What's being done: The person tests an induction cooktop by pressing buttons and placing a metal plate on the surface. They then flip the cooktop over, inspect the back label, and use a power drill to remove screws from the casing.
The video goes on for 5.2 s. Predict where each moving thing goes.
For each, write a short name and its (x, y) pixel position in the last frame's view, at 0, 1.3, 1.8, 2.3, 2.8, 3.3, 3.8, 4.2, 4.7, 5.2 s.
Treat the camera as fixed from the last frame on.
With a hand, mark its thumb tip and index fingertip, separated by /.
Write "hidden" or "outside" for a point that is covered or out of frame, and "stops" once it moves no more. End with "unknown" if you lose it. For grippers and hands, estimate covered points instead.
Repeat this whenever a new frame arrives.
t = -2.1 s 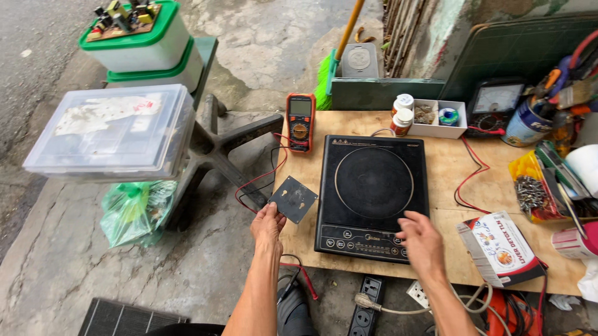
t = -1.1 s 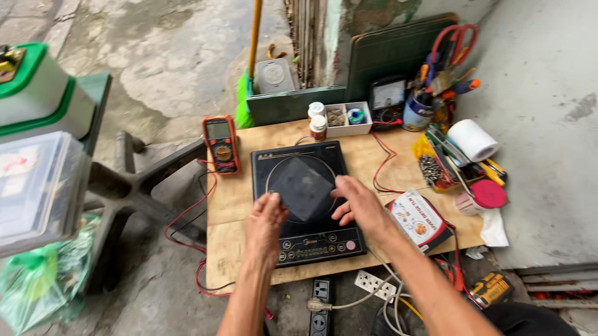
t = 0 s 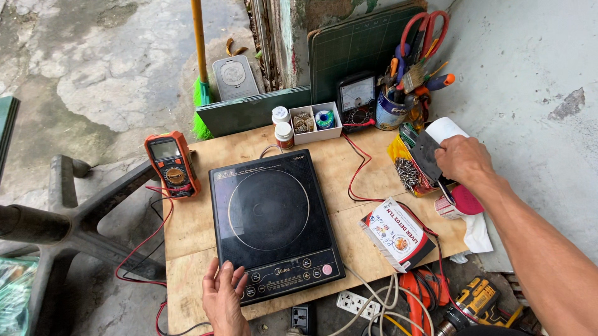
small dark square metal plate: (426, 156) (415, 152) stops
black induction cooktop: (274, 223) (276, 221) (277, 219) (289, 224) (256, 236) (203, 284) (218, 289) (253, 266) (280, 239) (289, 227)
beige power cord with plug: (374, 303) (374, 303) (374, 303) (374, 303) (374, 303) (374, 303) (341, 309) outside outside outside
left hand: (227, 265)/(217, 262) (226, 289)/(237, 290) (226, 291)/(232, 292) (250, 306)/(262, 299) (230, 284)/(238, 259) (201, 310)/(194, 292) (198, 319)/(195, 306) (259, 335)/(252, 311) (301, 272)/(315, 268) (316, 258)/(331, 271)
right hand: (444, 152)/(445, 161) (351, 226)/(350, 214) (335, 259)/(340, 254) (343, 273)/(355, 267) (284, 312)/(297, 300) outside (317, 267)/(315, 278) outside outside outside

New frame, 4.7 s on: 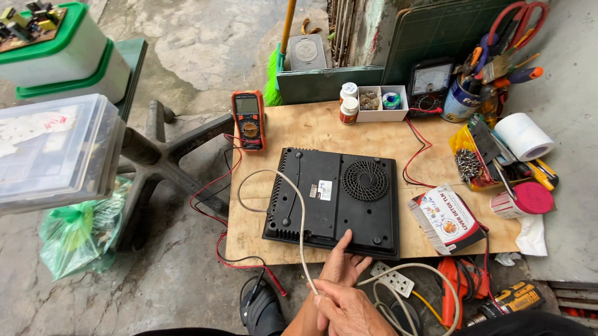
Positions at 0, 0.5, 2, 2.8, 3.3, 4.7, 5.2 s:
black induction cooktop: (334, 201) (343, 192) stops
beige power cord with plug: (315, 289) (321, 283) (222, 256) (239, 287) (245, 265) (260, 260) (258, 260)
black power strip: (330, 310) (330, 310) (330, 310) (319, 315) (292, 325) (287, 334) (287, 335)
left hand: (351, 231)/(361, 233) (367, 222)/(375, 241) (125, 260)/(129, 253) (211, 271)/(218, 265) (259, 307)/(249, 310) (280, 324)/(267, 305) (276, 332)/(274, 303)
right hand: (318, 298)/(308, 282) (322, 294)/(315, 283) (329, 285)/(340, 278) (320, 335)/(330, 321) (302, 315)/(302, 320) (277, 315)/(275, 326) (280, 321)/(274, 322)

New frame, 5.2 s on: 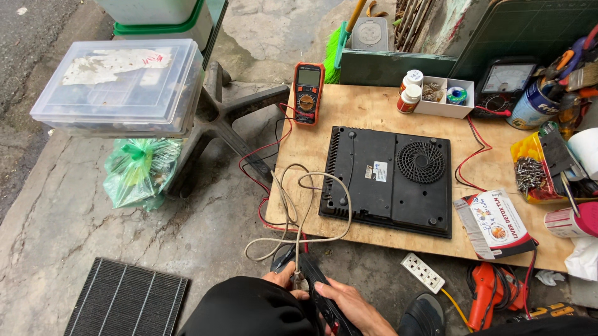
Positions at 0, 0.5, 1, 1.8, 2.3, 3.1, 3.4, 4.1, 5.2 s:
black induction cooktop: (387, 179) (387, 179) (387, 179) (387, 179) (387, 179) (391, 181) (387, 185) (368, 194) (366, 198)
beige power cord with plug: (297, 227) (297, 227) (262, 212) (240, 194) (240, 200) stops
black power strip: (322, 299) (325, 300) (379, 299) (507, 295) (464, 276) (470, 266) stops
left hand: (306, 296)/(304, 270) (305, 298)/(297, 278) (185, 240)/(178, 241) (218, 189)/(214, 178) (230, 183)/(226, 165) (348, 203)/(329, 200) (329, 191)/(326, 193) (321, 188)/(300, 169) (336, 221)/(304, 187)
right hand: (316, 284)/(308, 285) (319, 286)/(324, 283) (370, 297)/(375, 298) (496, 283)/(497, 296) (465, 268)/(462, 257) (444, 190)/(460, 202) (437, 196)/(439, 218) (383, 243)/(390, 259) (373, 198)/(359, 185)

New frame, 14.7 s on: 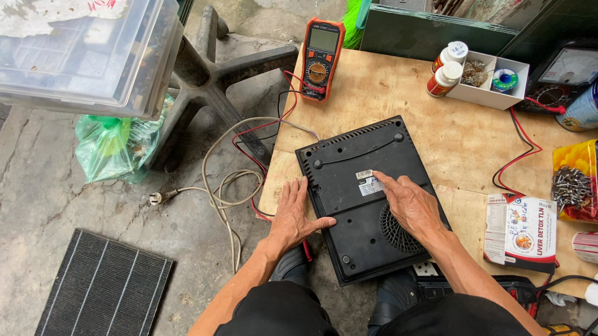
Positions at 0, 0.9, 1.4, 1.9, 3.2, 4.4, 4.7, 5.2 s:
black power strip: (482, 288) (482, 288) (482, 288) (482, 288) (482, 288) (482, 288) (482, 288) (454, 335)
left hand: (336, 223)/(304, 178) (336, 224)/(304, 178) (334, 221)/(304, 177) (333, 222)/(304, 178) (334, 222)/(304, 178) (354, 232)/(339, 196) (338, 232)/(330, 202) (333, 234)/(325, 206)
right hand: (388, 188)/(375, 172) (387, 194)/(382, 171) (389, 199)/(379, 186) (391, 204)/(374, 190) (407, 219)/(400, 208) (487, 278)/(487, 261) (500, 314)/(492, 270) outside

